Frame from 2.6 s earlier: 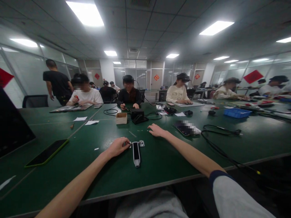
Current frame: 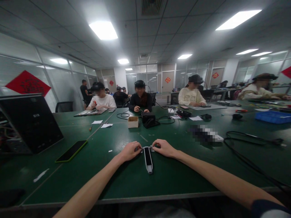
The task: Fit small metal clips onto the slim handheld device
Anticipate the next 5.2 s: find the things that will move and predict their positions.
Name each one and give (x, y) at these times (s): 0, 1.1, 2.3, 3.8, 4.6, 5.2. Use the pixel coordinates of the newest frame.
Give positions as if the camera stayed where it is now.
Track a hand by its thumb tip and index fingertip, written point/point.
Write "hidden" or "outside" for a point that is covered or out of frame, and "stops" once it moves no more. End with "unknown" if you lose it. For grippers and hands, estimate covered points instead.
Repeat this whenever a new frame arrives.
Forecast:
left hand: (141, 149)/(141, 150) (141, 149)/(141, 150) (140, 149)/(141, 149) (146, 148)/(148, 146) (142, 147)/(144, 145) (141, 149)/(141, 149)
right hand: (153, 148)/(152, 147) (152, 147)/(152, 148) (152, 148)/(151, 147) (146, 145)/(145, 143) (149, 145)/(146, 143) (153, 149)/(152, 148)

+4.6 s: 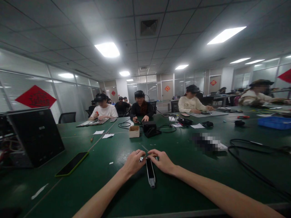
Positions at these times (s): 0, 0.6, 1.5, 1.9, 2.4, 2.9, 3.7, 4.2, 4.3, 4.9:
slim white and black handheld device: (151, 171) (150, 171) (150, 171) (150, 171) (150, 171) (150, 171) (150, 171) (150, 171) (150, 172) (164, 154)
small metal clip: (141, 159) (143, 161) (143, 162) (144, 162) (144, 161) (144, 160) (143, 159) (143, 161) (143, 161) (154, 147)
left hand: (143, 158)/(146, 156) (143, 160)/(143, 160) (142, 159)/(143, 160) (143, 160)/(142, 159) (143, 160)/(142, 159) (143, 161)/(142, 159) (144, 160)/(142, 158) (143, 157)/(142, 159) stops
right hand: (150, 156)/(148, 154) (155, 160)/(155, 158) (155, 160)/(155, 159) (155, 160)/(155, 159) (156, 159)/(155, 158) (155, 160)/(155, 159) (155, 160)/(155, 158) (151, 158)/(152, 156) (146, 162)/(149, 159) (159, 149)/(161, 145)

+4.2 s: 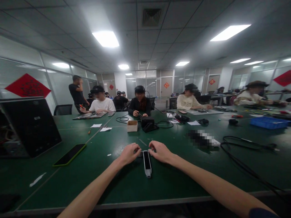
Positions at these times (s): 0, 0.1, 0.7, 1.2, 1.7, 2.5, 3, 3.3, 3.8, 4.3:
slim white and black handheld device: (147, 163) (147, 164) (161, 148) (175, 138) hidden hidden hidden hidden hidden hidden
small metal clip: (140, 154) (140, 155) (151, 142) (165, 133) (168, 132) stops
right hand: (148, 151)/(149, 150) (143, 155)/(146, 152) (156, 144)/(158, 139) (169, 133)/(172, 132) (170, 133)/(169, 130) (173, 134)/(169, 130) (172, 134)/(168, 129) (173, 134)/(168, 131) (173, 134)/(168, 131) (171, 132)/(176, 130)

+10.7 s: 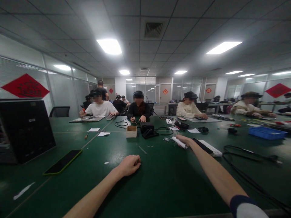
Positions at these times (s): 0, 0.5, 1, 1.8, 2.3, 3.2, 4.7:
slim white and black handheld device: (179, 142) (178, 140) (152, 175) (148, 175) stops
right hand: (176, 137)/(177, 141) (173, 136)/(174, 140) (143, 170)/(151, 171) (168, 135)/(177, 133) (163, 138)/(165, 136) (168, 138)/(172, 136) (197, 147)/(201, 143)

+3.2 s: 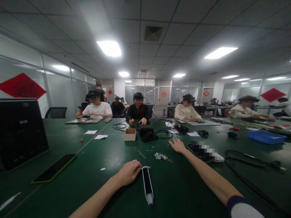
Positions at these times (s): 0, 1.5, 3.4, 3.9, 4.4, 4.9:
right hand: (169, 142)/(173, 141) (199, 152)/(203, 148) unknown

